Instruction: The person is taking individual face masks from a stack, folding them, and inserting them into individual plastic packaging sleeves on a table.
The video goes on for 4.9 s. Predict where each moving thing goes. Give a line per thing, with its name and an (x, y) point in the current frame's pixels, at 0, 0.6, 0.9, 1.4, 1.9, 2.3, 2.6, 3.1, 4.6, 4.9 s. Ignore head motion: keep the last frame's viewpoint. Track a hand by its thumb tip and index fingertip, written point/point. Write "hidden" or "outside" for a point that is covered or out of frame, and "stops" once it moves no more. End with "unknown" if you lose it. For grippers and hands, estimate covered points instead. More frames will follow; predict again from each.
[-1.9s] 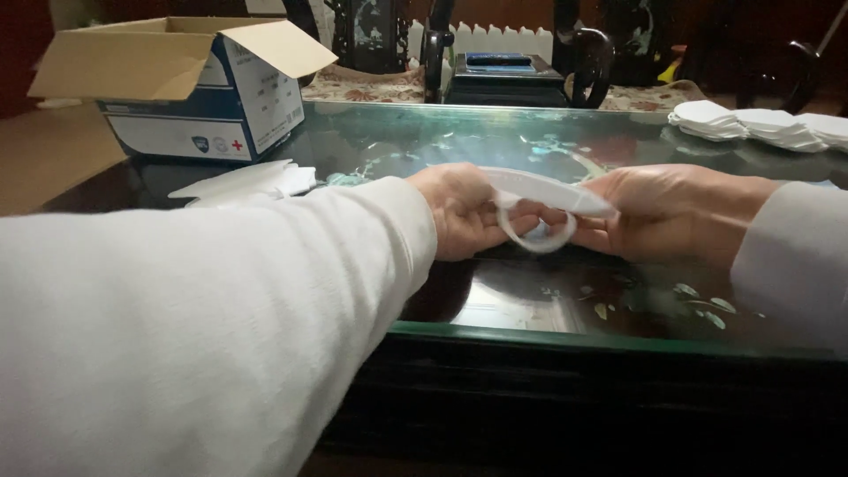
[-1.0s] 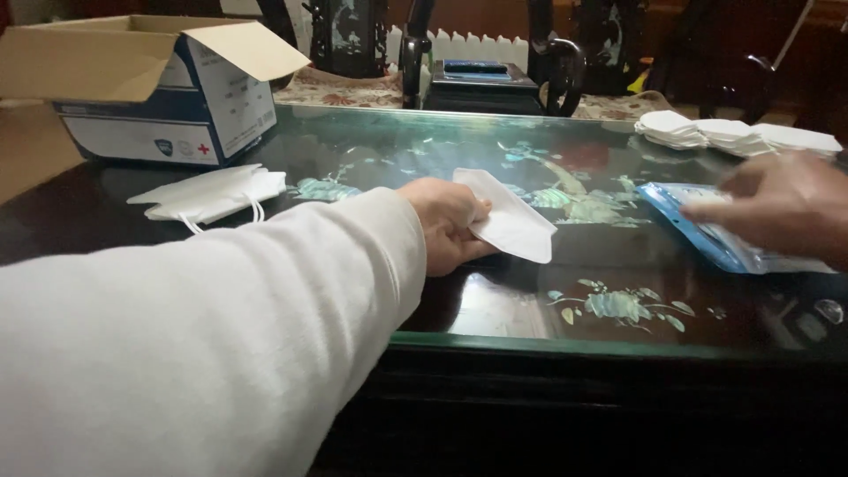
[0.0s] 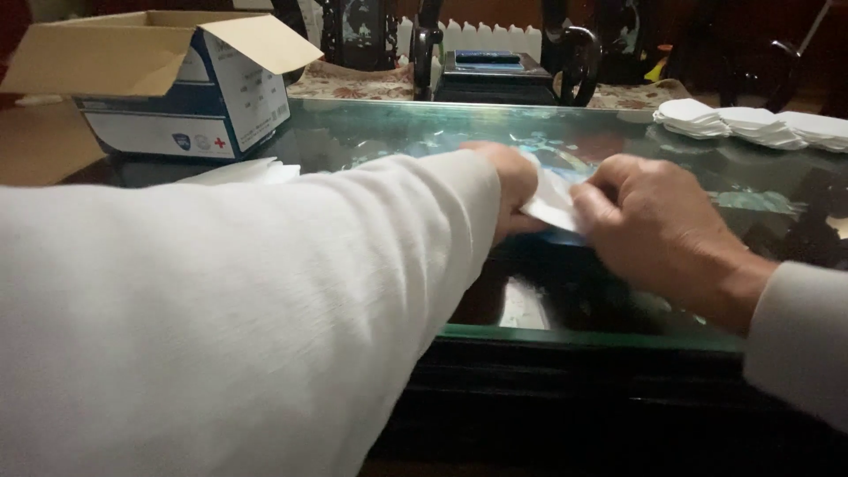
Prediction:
blue and white plastic mask pouch: (572, 199) (584, 206) (582, 224) (587, 224) (709, 208) (740, 207) (726, 191) stops
white folded face mask: (550, 199) (553, 203) (540, 214) hidden hidden hidden hidden hidden hidden hidden
white folded face mask: (238, 171) (238, 171) (238, 171) (238, 171) (238, 171) (238, 171) (238, 171) (238, 171) (501, 165) (497, 160)
left hand: (532, 230)/(506, 212) (562, 220)/(537, 205) (563, 213)/(565, 209) (524, 240)/(522, 221) (456, 202)/(452, 198) (458, 200)/(455, 199) (460, 200)/(457, 198) (290, 146)/(284, 144) (490, 160)/(469, 181) (491, 182)/(473, 193)
right hand: (573, 188)/(577, 214) (554, 200)/(556, 219) (577, 177)/(563, 203) (558, 199)/(538, 185) (719, 218)/(727, 221) (734, 207)/(737, 203) (708, 164)/(726, 154) (716, 200)/(720, 198) (521, 177)/(517, 181) (521, 183)/(513, 187)

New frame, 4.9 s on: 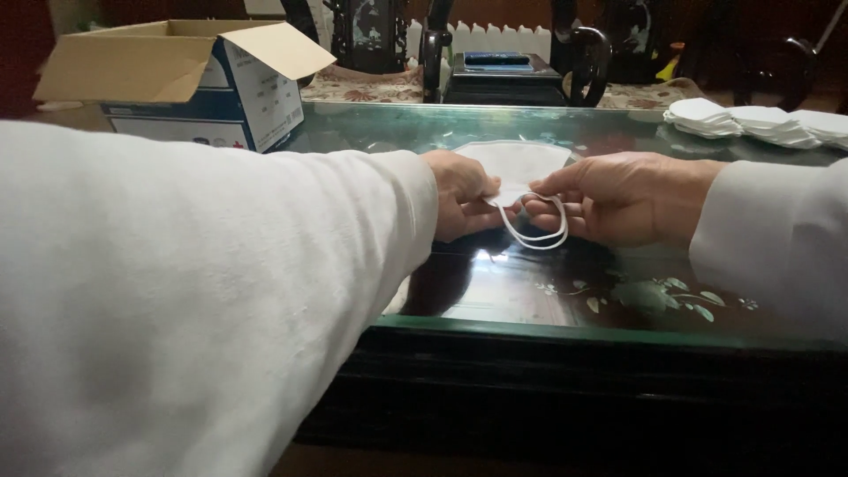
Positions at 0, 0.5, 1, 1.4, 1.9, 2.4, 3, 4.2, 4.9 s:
blue and white plastic mask pouch: (751, 201) (751, 201) (751, 201) (751, 201) (603, 194) (581, 208) (564, 210) (698, 200) (744, 200)
white folded face mask: (514, 167) (527, 169) (516, 189) (526, 189) (530, 186) (525, 191) (519, 199) hidden hidden
left hand: (505, 187)/(486, 197) (503, 192)/(499, 196) (504, 158)/(512, 165) (506, 184)/(523, 190) (511, 176)/(518, 177) (514, 184)/(498, 186) (548, 167)/(520, 191) (459, 217)/(445, 222) (250, 210)/(207, 213)
right hand: (536, 188)/(527, 192) (542, 184)/(533, 185) (544, 183)/(543, 177) (694, 204)/(748, 190) (605, 194)/(609, 207) (554, 176)/(551, 192) (558, 171)/(564, 164) (708, 200)/(723, 232) (761, 203)/(763, 192)

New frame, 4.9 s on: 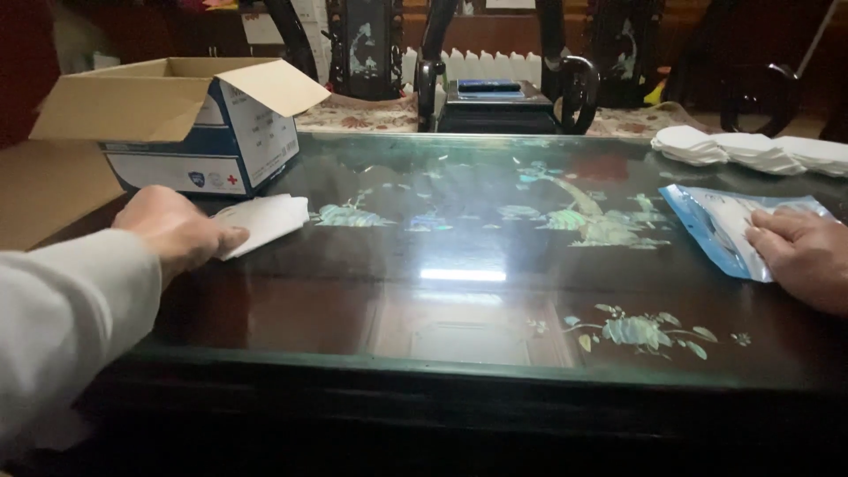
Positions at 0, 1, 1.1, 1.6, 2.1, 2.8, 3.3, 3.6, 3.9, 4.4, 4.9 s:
blue and white plastic mask pouch: (735, 229) (735, 229) (735, 229) (735, 229) (735, 229) (735, 229) (735, 229) (726, 216) (617, 216) (561, 247) (573, 252)
white folded face mask: (256, 219) (263, 200) (284, 138) (508, 190) (513, 191) (519, 213) (524, 225) (531, 226) (569, 217) (510, 240) hidden
left hand: (245, 242)/(203, 245) (246, 194)/(226, 192) (277, 141)/(260, 143) (473, 213)/(479, 203) (502, 214)/(497, 222) (478, 188)/(512, 204) (508, 214)/(517, 219) (517, 210)/(519, 218) (548, 209)/(558, 212) (509, 218)/(531, 206) (551, 237)/(534, 227)
right hand: (750, 227)/(751, 217) (750, 225)/(754, 214) (749, 226)/(756, 212) (570, 161)/(554, 185) (520, 213)/(524, 211) (536, 217)/(533, 217) (690, 202)/(714, 203) (720, 224)/(740, 234) (623, 201)/(624, 214) (544, 204)/(560, 217) (568, 216)/(569, 196)

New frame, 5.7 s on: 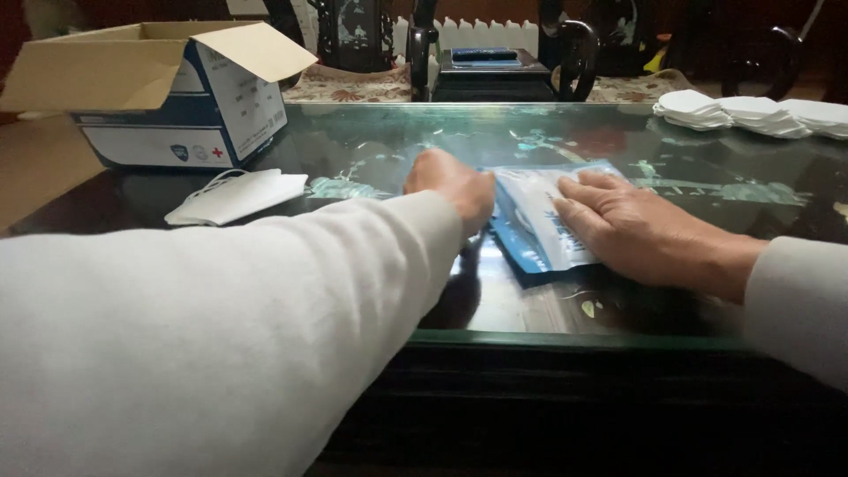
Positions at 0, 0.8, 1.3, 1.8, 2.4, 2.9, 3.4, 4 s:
blue and white plastic mask pouch: (559, 219) (741, 195) (739, 192) (737, 192) hidden hidden (747, 161) hidden
white folded face mask: (238, 196) (238, 196) (248, 191) (393, 81) (504, 160) (507, 157) (511, 142) (510, 168)
left hand: (484, 189)/(464, 193) (276, 162)/(269, 158) (235, 216)/(204, 195) (371, 82)/(368, 89) (469, 166)/(474, 172) (504, 188)/(512, 191) (498, 195)/(510, 194) (452, 150)/(489, 174)
right hand: (558, 201)/(560, 181) (755, 188)/(759, 175) (753, 187)/(756, 173) (747, 187)/(753, 173) (567, 114)/(556, 145) (522, 189)/(524, 190) (530, 189)/(524, 193) (528, 178)/(518, 182)

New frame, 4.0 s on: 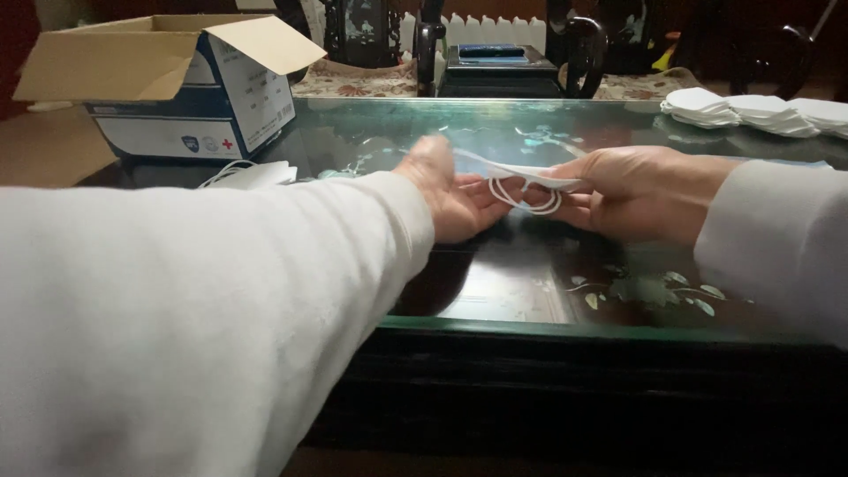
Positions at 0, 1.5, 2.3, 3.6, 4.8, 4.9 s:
blue and white plastic mask pouch: hidden (578, 203) (590, 216) (763, 201) stops
white folded face mask: (517, 168) (539, 201) (548, 210) hidden hidden hidden
white folded face mask: (254, 175) (254, 175) hidden hidden (324, 101) (405, 93)
left hand: (458, 149)/(495, 174) (536, 183)/(536, 182) (562, 230)/(567, 197) (367, 168)/(362, 169) (299, 114)/(294, 113) (383, 94)/(367, 116)
right hand: (535, 178)/(524, 181) (554, 182)/(568, 202) (586, 179)/(581, 168) (777, 192)/(778, 183) stops

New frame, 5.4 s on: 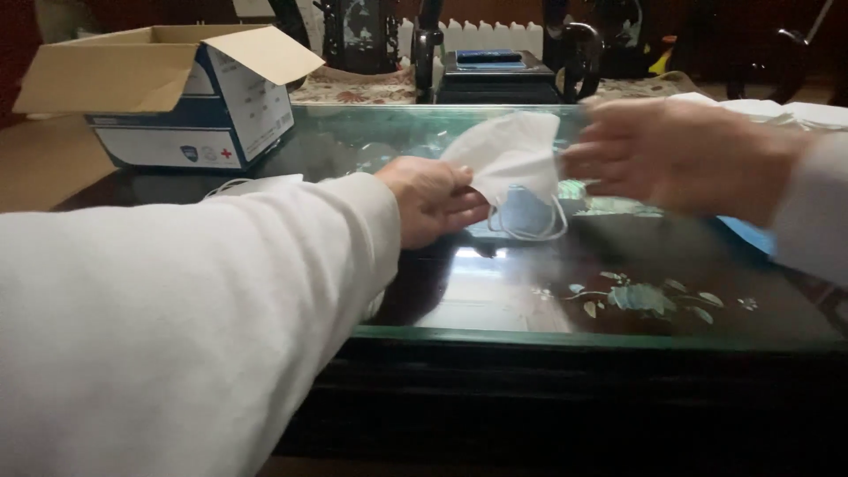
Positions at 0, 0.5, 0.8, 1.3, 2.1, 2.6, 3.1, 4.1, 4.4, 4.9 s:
blue and white plastic mask pouch: (751, 232) hidden hidden hidden (732, 194) (587, 190) (556, 208) (575, 219) (573, 218) (661, 200)
white folded face mask: (506, 156) (514, 170) (508, 150) (513, 166) (519, 203) (546, 199) (514, 206) hidden hidden hidden
left hand: (469, 175)/(473, 178) (491, 187)/(495, 201) (495, 188)/(504, 197) (478, 180)/(487, 188) (498, 189)/(502, 190) (531, 183)/(537, 186) (501, 183)/(527, 179) (525, 223)/(522, 208) (517, 177)/(487, 174) (462, 203)/(476, 189)
right hand: (595, 119)/(575, 141) (522, 188)/(522, 186) (521, 184)/(522, 179) (530, 178)/(512, 181) (728, 203)/(746, 198) (592, 167)/(592, 181) (552, 151)/(567, 183) (565, 186)/(566, 163) (552, 198)/(545, 177) (674, 194)/(692, 225)

